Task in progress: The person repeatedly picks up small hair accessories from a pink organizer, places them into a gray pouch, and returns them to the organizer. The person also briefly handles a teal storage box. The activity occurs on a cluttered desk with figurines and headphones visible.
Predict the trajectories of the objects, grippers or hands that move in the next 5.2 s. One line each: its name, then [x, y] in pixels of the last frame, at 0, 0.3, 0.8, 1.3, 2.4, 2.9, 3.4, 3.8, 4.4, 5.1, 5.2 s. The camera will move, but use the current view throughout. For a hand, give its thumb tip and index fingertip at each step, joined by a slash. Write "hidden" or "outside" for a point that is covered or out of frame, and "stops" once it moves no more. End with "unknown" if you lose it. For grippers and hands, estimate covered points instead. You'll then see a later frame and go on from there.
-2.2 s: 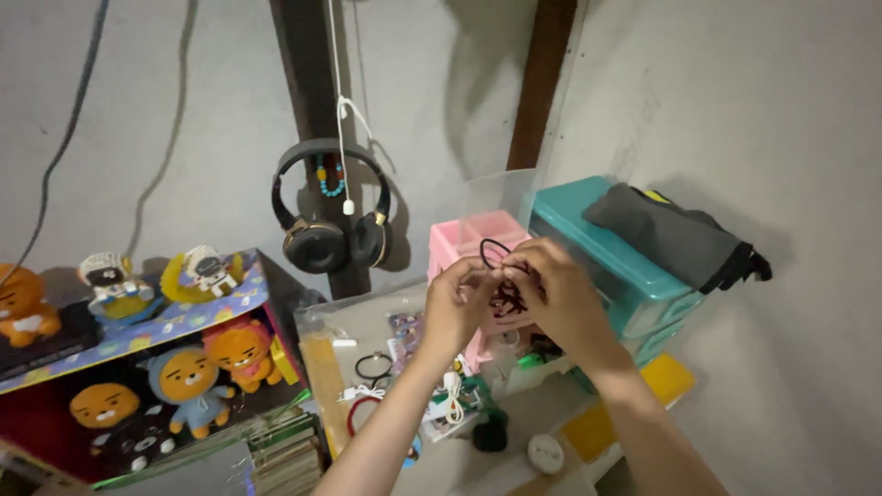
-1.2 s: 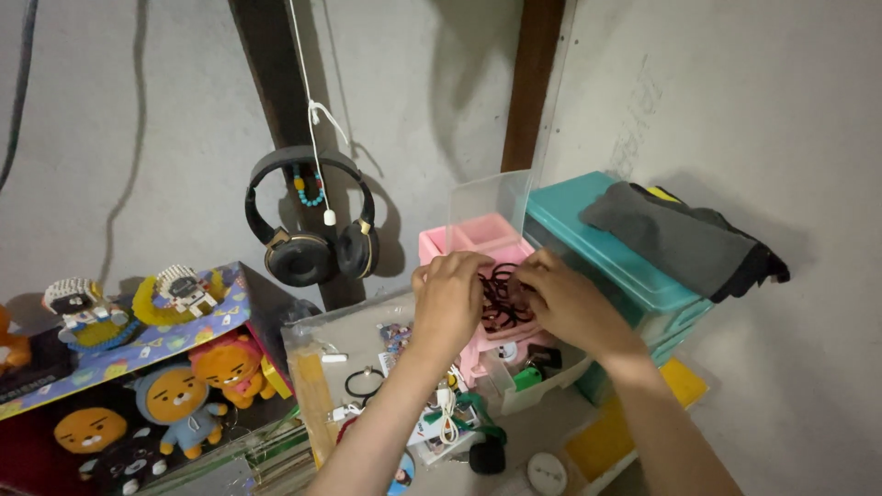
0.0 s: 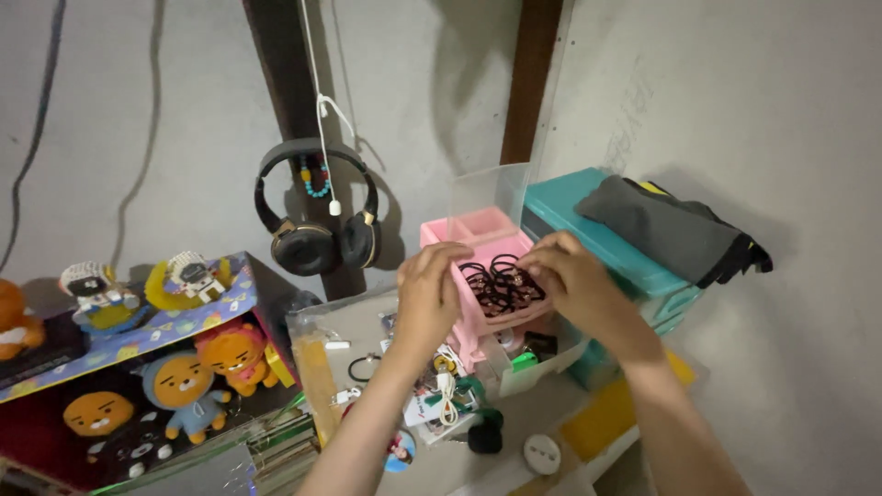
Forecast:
black hair tie: [365, 369] [365, 369] [365, 369] [363, 367] [360, 359] [363, 352] [358, 344] [358, 339] [361, 336] [352, 340] [350, 341]
left hand: [447, 276]/[474, 253] [382, 285]/[392, 259] [317, 342]/[321, 322] [322, 367]/[335, 349] [330, 359]/[337, 349] [330, 356]/[338, 355] [327, 358]/[333, 350] [326, 358]/[332, 351] [344, 364]/[343, 356] [327, 359]/[312, 341] [324, 356]/[317, 338]
right hand: [535, 273]/[523, 270] [486, 272]/[464, 270] [360, 345]/[348, 335] [354, 359]/[351, 351] [354, 360]/[353, 353] [343, 364]/[344, 355] [343, 363]/[338, 357] [366, 341]/[365, 331] [351, 357]/[351, 322] [350, 352]/[350, 334] [351, 352]/[350, 339]

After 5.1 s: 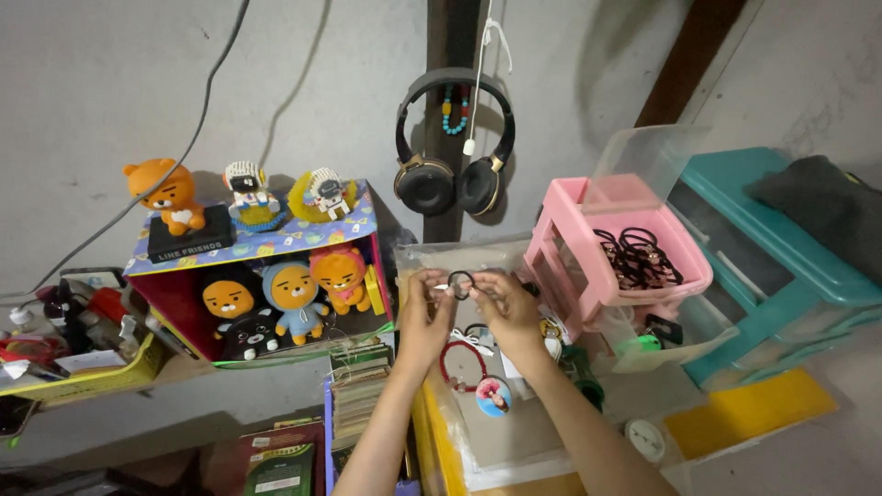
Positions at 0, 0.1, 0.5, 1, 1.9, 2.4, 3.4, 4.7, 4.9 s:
black hair tie: [460, 284] [458, 284] [464, 277] [566, 254] [678, 224] [667, 244] hidden hidden hidden
left hand: [452, 294]/[440, 274] [450, 291]/[446, 272] [453, 286]/[455, 278] [538, 265]/[546, 245] [645, 237]/[660, 229] [648, 257]/[660, 253] [587, 241]/[601, 231] [466, 296]/[477, 266] [464, 296]/[476, 270]
right hand: [472, 293]/[474, 276] [473, 293]/[473, 280] [475, 283]/[473, 271] [599, 268]/[584, 254] [695, 242]/[684, 228] [685, 268]/[675, 265] [702, 233]/[679, 217] [484, 324]/[485, 318] [487, 320]/[487, 316]

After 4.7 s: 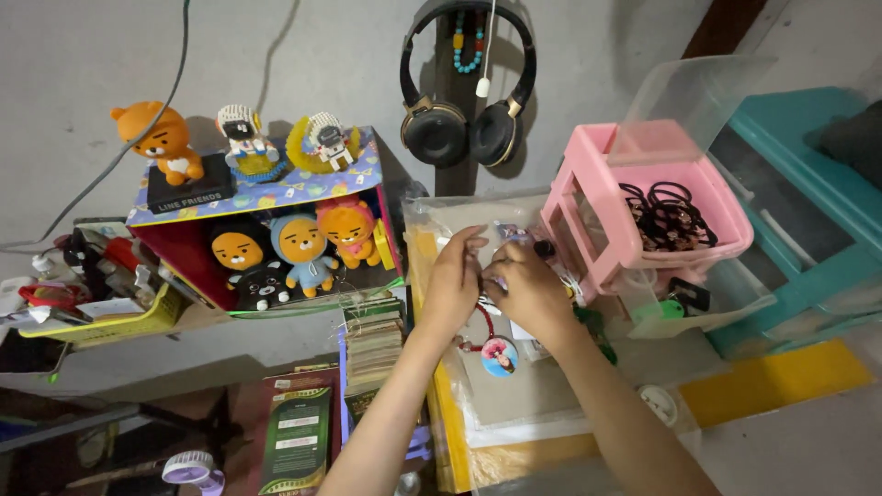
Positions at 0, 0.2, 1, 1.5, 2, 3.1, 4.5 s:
black hair tie: [489, 292] [485, 291] [500, 261] [497, 250] [478, 243] [481, 246] [679, 209]
left hand: [468, 261]/[481, 229] [466, 261]/[481, 234] [474, 261]/[487, 262] [484, 268]/[491, 263] [466, 261]/[474, 259] [473, 269]/[473, 259] [643, 211]/[665, 194]
right hand: [488, 291]/[490, 284] [491, 287]/[492, 283] [511, 255]/[511, 248] [522, 248]/[521, 244] [491, 267]/[496, 245] [497, 261]/[497, 246] [691, 243]/[677, 226]

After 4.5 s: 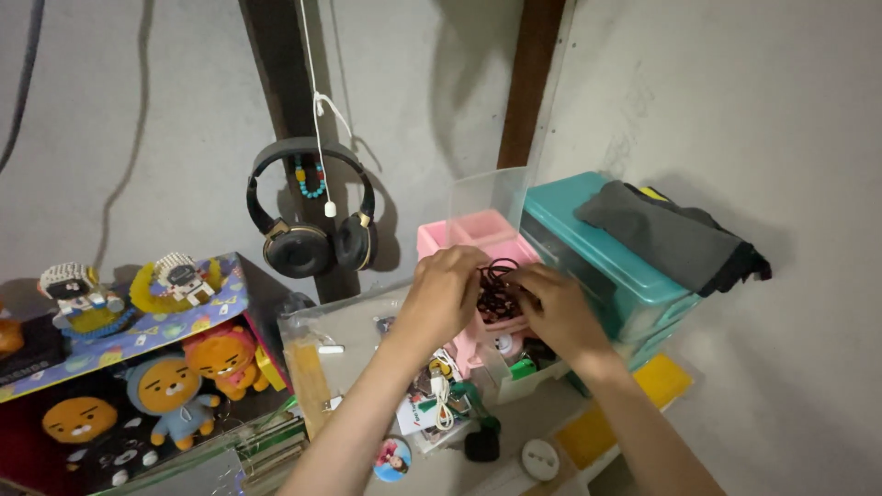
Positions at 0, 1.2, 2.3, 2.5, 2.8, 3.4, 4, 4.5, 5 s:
clear organizer lid: [487, 207] [487, 200] [509, 258] [511, 271] [511, 273] [512, 277] [518, 282] stops
clear plastic drawer: [528, 360] [528, 360] [528, 360] [528, 360] [528, 360] [528, 360] [545, 365] [552, 377] [562, 385]
left hand: [474, 280]/[488, 264] [456, 209]/[456, 165] [506, 284]/[508, 265] [504, 312]/[513, 287] [504, 330]/[513, 301] [502, 336]/[507, 309] [508, 345]/[521, 317] [509, 343]/[521, 317] [510, 347]/[528, 317]
right hand: [520, 297]/[505, 286] [525, 191]/[511, 157] [550, 278]/[528, 251] [559, 303]/[535, 274] [556, 323]/[538, 293] [547, 338]/[537, 314] [547, 359]/[563, 381] [566, 378]/[592, 416] [589, 410]/[619, 443]

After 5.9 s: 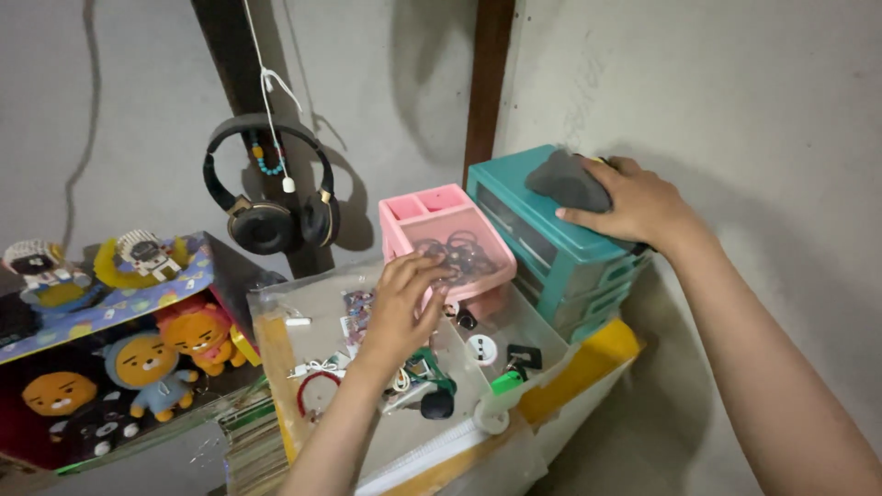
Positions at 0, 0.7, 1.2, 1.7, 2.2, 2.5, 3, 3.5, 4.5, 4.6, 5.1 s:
gray and yellow cloth: [590, 189] [595, 182] [537, 167] [516, 226] [500, 233] [501, 231] [508, 230] [503, 229] [408, 346] [363, 393] [331, 391]
round pink badge: hidden hidden hidden hidden hidden hidden hidden hidden [330, 371] [309, 384] [309, 396]
left hand: [444, 293]/[453, 277] [441, 302]/[448, 276] [492, 356]/[482, 340] [484, 326]/[482, 317] [505, 311]/[490, 295] [488, 325]/[485, 289] [491, 319]/[483, 327] [486, 318]/[483, 317] [310, 385]/[314, 355] [292, 395]/[297, 367] [296, 408]/[295, 379]
right hand: [557, 215]/[584, 166] [584, 197]/[596, 167] [545, 178]/[536, 146] [505, 255]/[487, 221] [478, 267]/[483, 223] [485, 249]/[482, 209] [492, 250]/[486, 211] [492, 246]/[482, 204] [404, 372]/[402, 305] [351, 420]/[342, 350] [326, 408]/[283, 374]

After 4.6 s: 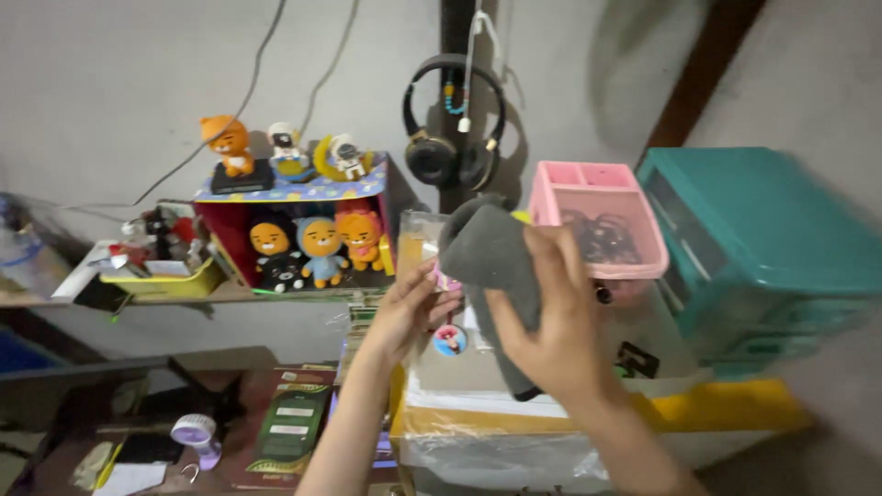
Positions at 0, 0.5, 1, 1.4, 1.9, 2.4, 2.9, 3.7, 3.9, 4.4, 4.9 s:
gray and yellow cloth: [500, 282] [459, 287] [458, 292] [452, 305] [457, 298] [455, 297] [458, 296] [473, 299] [475, 298] [468, 281] [471, 290]
round pink badge: [445, 277] [439, 289] [434, 300] [414, 279] [418, 276] [420, 278] [422, 279] [400, 286] [406, 275] [424, 265] [427, 271]
left hand: [431, 278]/[438, 262] [428, 293]/[432, 272] [430, 297]/[439, 286] [415, 288]/[422, 275] [405, 283]/[417, 273] [423, 302]/[429, 287] [417, 293]/[423, 287] [395, 294]/[394, 286] [404, 276]/[406, 265] [424, 263]/[417, 257] [425, 269]/[424, 260]
right hand: [490, 290]/[506, 229] [455, 298]/[437, 252] [445, 299]/[443, 261] [442, 309]/[431, 281] [452, 309]/[439, 272] [452, 307]/[430, 283] [457, 307]/[446, 272] [465, 301]/[470, 261] [467, 296]/[475, 260] [461, 273]/[469, 237] [461, 282]/[468, 245]

